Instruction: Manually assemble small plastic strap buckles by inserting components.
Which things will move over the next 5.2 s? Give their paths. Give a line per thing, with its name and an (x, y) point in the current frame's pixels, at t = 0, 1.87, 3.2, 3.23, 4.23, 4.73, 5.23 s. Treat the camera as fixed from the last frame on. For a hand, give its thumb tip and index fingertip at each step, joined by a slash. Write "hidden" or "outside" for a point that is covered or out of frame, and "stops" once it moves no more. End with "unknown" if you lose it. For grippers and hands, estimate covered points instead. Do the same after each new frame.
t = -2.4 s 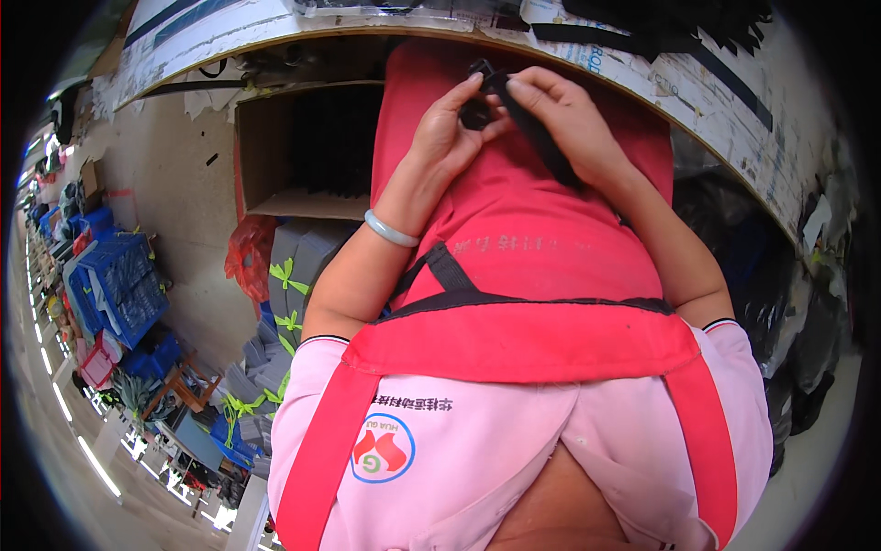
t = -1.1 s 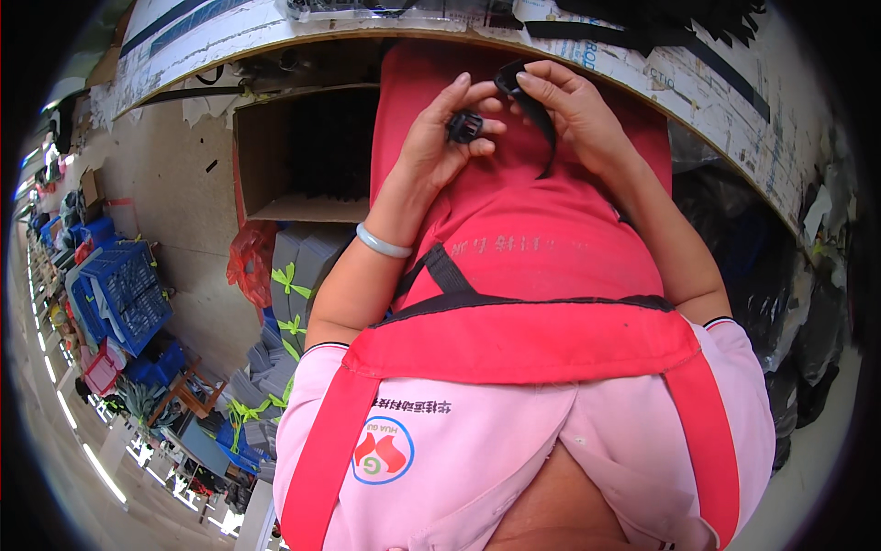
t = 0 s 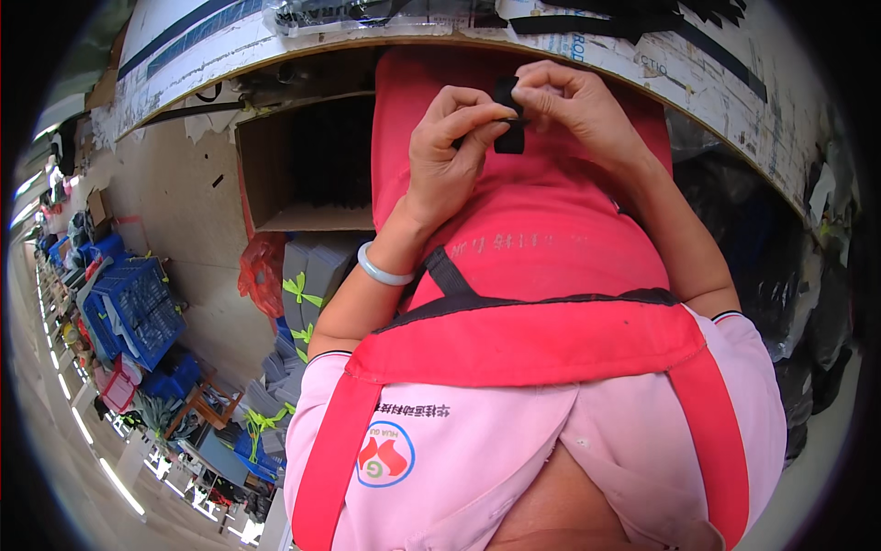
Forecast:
black webbing strap: (571, 25) (516, 148) (492, 131) (492, 130) (490, 142) hidden hidden
black plastic buckle: hidden (462, 127) (467, 96) (467, 96) (484, 120) hidden hidden
black plastic buckle: hidden (445, 160) hidden hidden hidden (302, 190) (434, 109)
left hand: (499, 130)/(507, 115) (443, 115)/(459, 120) (462, 107)/(462, 90) (463, 108)/(463, 91) (472, 132)/(479, 121) (297, 175)/(293, 159) (443, 110)/(454, 92)
right hand: (520, 95)/(513, 98) (482, 125)/(481, 133) (489, 105)/(496, 116) (489, 106)/(496, 117) (496, 104)/(495, 99) (587, 61)/(589, 47) (613, 33)/(607, 16)

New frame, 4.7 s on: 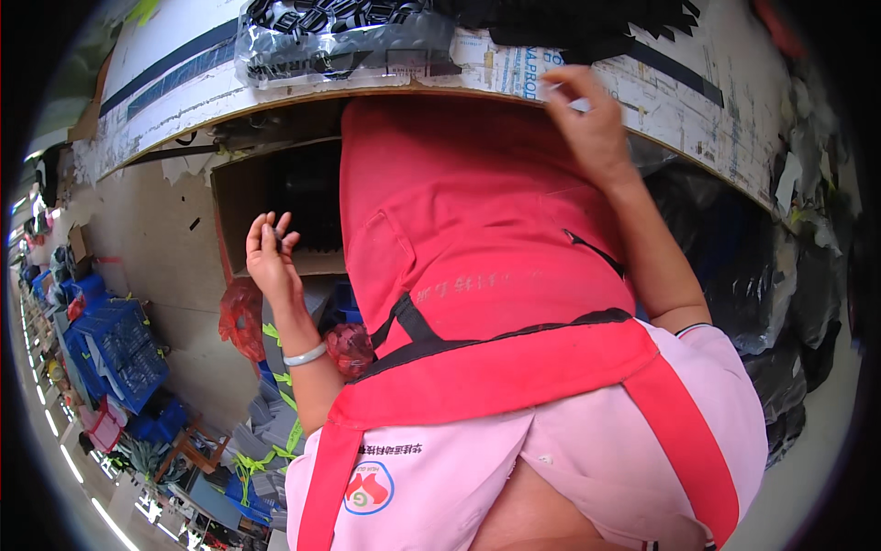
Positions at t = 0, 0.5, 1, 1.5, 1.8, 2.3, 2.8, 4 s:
black webbing strap: hidden (543, 49) (468, 181) (477, 169) (476, 180) (481, 171) stops
black plastic buckle: (278, 237) (397, 157) (433, 167) (444, 166) (430, 146) stops
left hand: (273, 222)/(269, 206) (406, 157)/(415, 139) (423, 167)/(439, 190) (435, 172)/(437, 149) (434, 160)/(436, 151) (427, 157)/(422, 144) (428, 162)/(424, 150) (420, 147)/(428, 141)
right hand: (540, 97)/(542, 82) (562, 68)/(556, 52) (455, 164)/(440, 156) (466, 139)/(452, 150) (456, 151)/(458, 162) (454, 140)/(455, 151) (449, 142)/(453, 151) (444, 137)/(435, 138)

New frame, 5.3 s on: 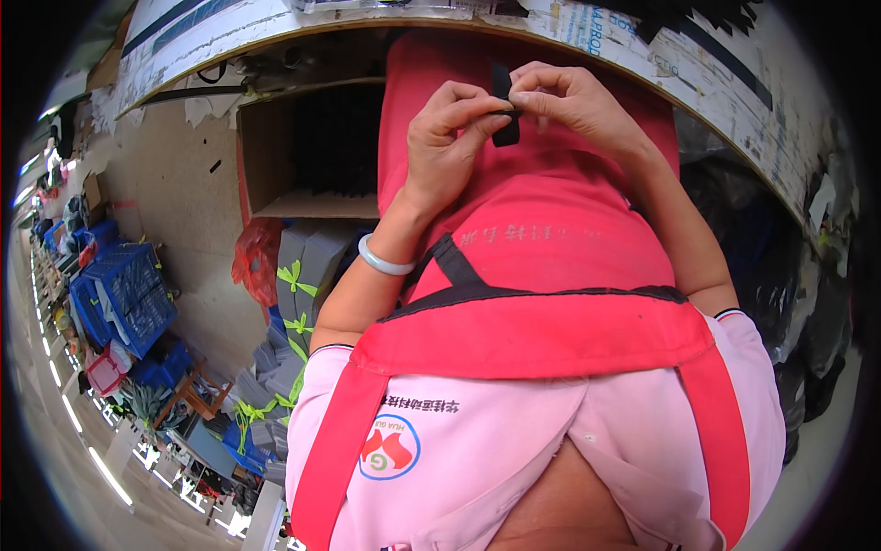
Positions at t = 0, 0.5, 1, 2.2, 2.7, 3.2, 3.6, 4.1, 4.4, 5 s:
black webbing strap: (505, 121) (508, 96) hidden hidden hidden hidden hidden hidden hidden hidden
handful of black plastic buckles: hidden hidden hidden outside outside outside outside (484, 56) (492, 104) (505, 124)
black plastic buckle: hidden hidden hidden hidden hidden hidden hidden hidden (519, 58) (533, 86)
left hand: (501, 121)/(505, 105) (501, 131)/(508, 117) (330, 129)/(314, 103) outside outside outside outside outside/(507, 17) (484, 45)/(524, 68) (512, 87)/(533, 101)
right hand: (518, 94)/(511, 97) (522, 73)/(523, 72) (479, 124)/(470, 122) (495, 113)/(488, 114) outside outside outside (522, 24)/(504, 10) (545, 56)/(533, 41) (648, 17)/outside

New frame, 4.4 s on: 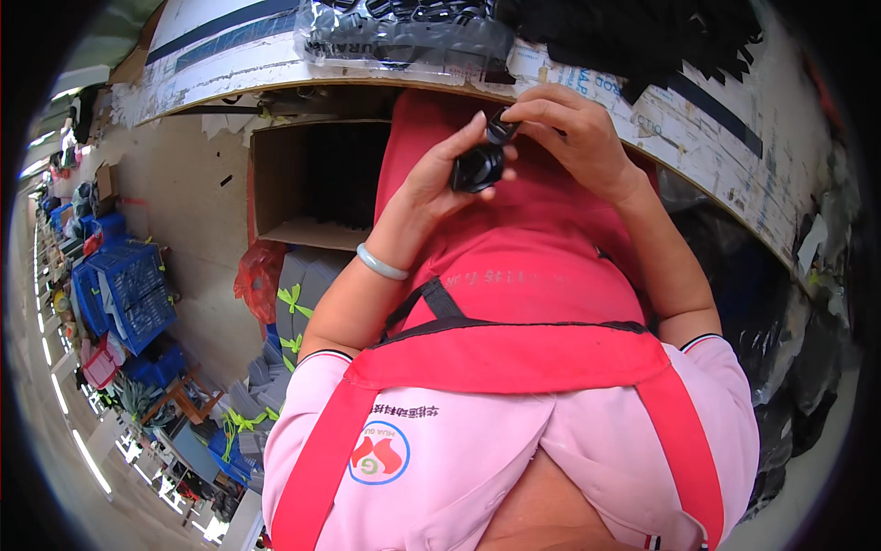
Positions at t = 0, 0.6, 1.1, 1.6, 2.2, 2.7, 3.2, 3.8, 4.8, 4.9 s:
black webbing strap: hidden hidden hidden (574, 72) (549, 175) (548, 165) (534, 177) (523, 170) (503, 191) (503, 194)
handful of black plastic buckles: (476, 168) (489, 186) (483, 182) (481, 173) (490, 174) (491, 163) (462, 172) (482, 175) (473, 201) (475, 203)
black plastic buckle: (501, 128) (517, 149) (510, 143) (504, 123) (504, 117) (499, 115) (503, 133) (506, 129) (504, 168) (504, 169)
left hand: (473, 112)/(508, 133) (497, 150)/(516, 164) (497, 147)/(512, 158) (502, 133)/(512, 140) (503, 134)/(511, 135) (504, 132)/(506, 123) (490, 132)/(499, 132) (496, 134)/(499, 125) (497, 177)/(503, 164) (498, 180)/(503, 168)
right hand: (526, 126)/(515, 112) (635, 75)/(644, 51) (619, 93)/(621, 77) (578, 68)/(574, 55) (532, 138)/(528, 150) (535, 126)/(525, 138) (520, 126)/(505, 129) (523, 151)/(530, 163) (518, 159)/(515, 163) (516, 161)/(514, 167)

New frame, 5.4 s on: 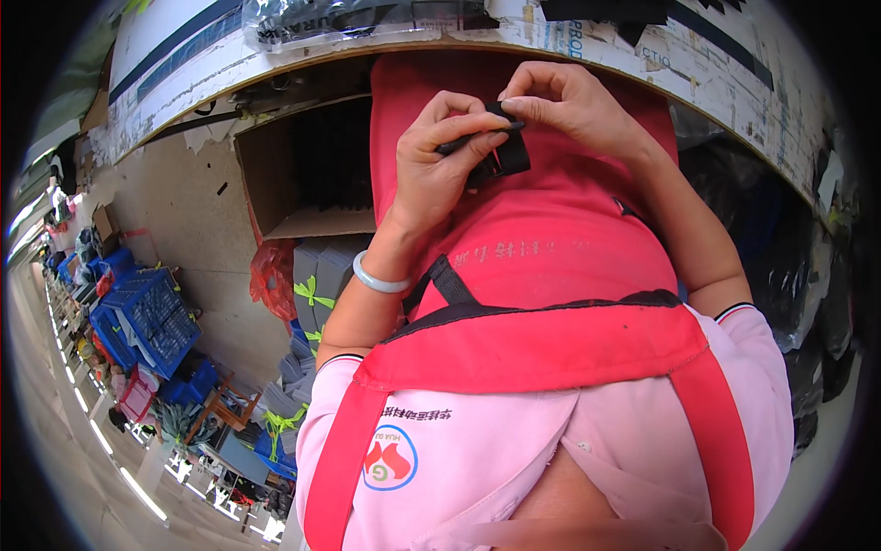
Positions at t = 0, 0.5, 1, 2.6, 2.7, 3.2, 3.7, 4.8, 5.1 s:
black webbing strap: (512, 149) (468, 92) (474, 112) hidden hidden hidden hidden hidden hidden
black webbing strap: hidden hidden hidden hidden hidden (570, 1) outside (537, 3) (571, 6)
handful of black plastic buckles: (480, 169) (482, 188) (472, 183) (469, 163) (469, 166) (470, 162) hidden hidden hidden
black plastic buckle: (509, 124) (462, 67) (489, 148) hidden hidden hidden hidden hidden hidden
black plastic buckle: hidden hidden hidden (486, 119) (488, 119) (499, 113) (532, 161) (530, 145) (527, 130)
left hand: (499, 140)/(503, 124) (493, 148)/(495, 135) (479, 136)/(482, 121) (465, 115)/(485, 130) (469, 117)/(489, 133) (488, 113)/(494, 126) (525, 162)/(523, 162) (527, 157)/(526, 155) (525, 140)/(523, 139)
right hand: (511, 106)/(509, 110) (474, 56)/(476, 53) (465, 87)/(460, 74) (566, 18)/outside (568, 18)/(563, 1) outside (565, 9)/outside (560, 7)/outside outside

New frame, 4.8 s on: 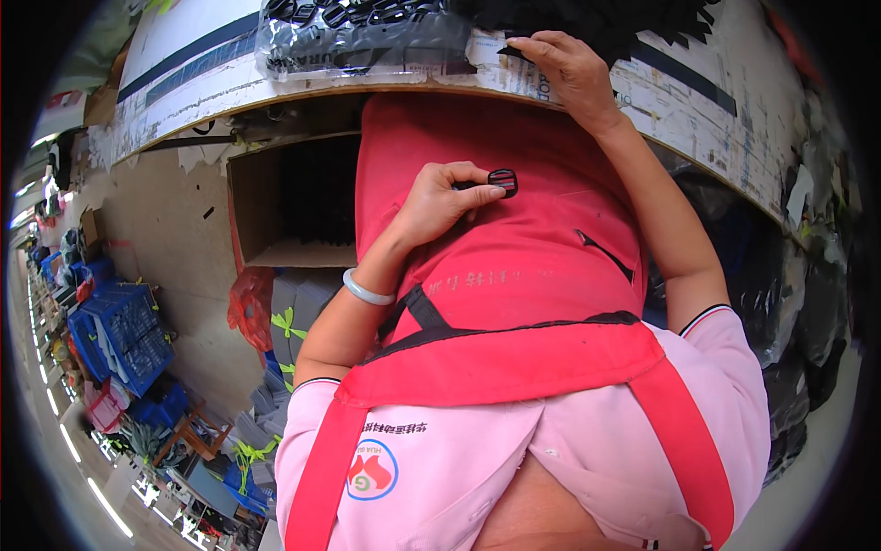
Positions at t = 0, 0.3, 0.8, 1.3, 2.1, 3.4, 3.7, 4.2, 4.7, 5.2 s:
black webbing strap: (515, 51) (543, 53) (535, 173) (525, 162) (522, 187) (489, 180) (487, 153) (496, 152) (483, 151) hidden
handful of black plastic buckles: hidden hidden (449, 167) (450, 155) (442, 184) hidden hidden hidden hidden (422, 197)
black plastic buckle: (502, 182) (500, 167) (478, 129) (474, 123) (473, 145) (487, 164) (492, 179) (497, 186) (489, 181) hidden
left hand: (499, 192)/(498, 191) (497, 176)/(496, 176) (477, 143)/(478, 141) (470, 143)/(468, 133) (451, 138)/(464, 146) (475, 180)/(479, 164) (479, 188)/(486, 171) (478, 200)/(495, 185) (477, 191)/(486, 174) (405, 155)/(429, 156)
right hand: (535, 55)/(520, 40) (543, 28)/(539, 18) (497, 128)/(500, 141) (491, 114)/(482, 123) (486, 153)/(476, 127) (494, 146)/(491, 155) (498, 125)/(493, 129) (502, 130)/(491, 127) (496, 139)/(486, 142) (411, 148)/(398, 122)

